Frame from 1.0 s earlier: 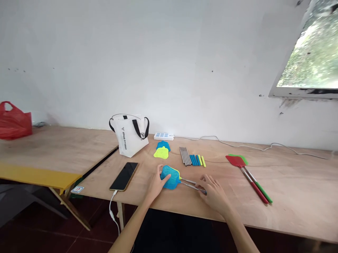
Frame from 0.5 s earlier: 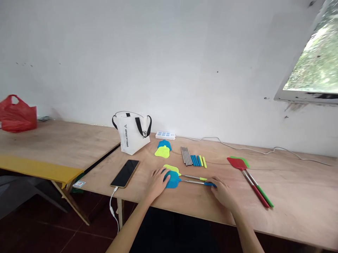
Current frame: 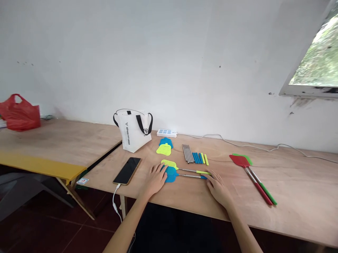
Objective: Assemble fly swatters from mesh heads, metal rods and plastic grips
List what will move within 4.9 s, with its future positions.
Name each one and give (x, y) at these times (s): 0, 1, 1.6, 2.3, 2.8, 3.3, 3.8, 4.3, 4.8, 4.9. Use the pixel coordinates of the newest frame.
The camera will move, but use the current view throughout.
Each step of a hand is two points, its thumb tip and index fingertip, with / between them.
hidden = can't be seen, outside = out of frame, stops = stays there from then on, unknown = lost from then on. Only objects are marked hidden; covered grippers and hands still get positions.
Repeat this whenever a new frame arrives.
left hand: (166, 173)/(169, 166) (166, 171)/(168, 165) (166, 171)/(168, 165) (166, 170)/(161, 165) stops
right hand: (209, 181)/(201, 175) (209, 180)/(206, 170) (211, 181)/(204, 171) (209, 179)/(211, 169) (207, 179)/(209, 170) stops

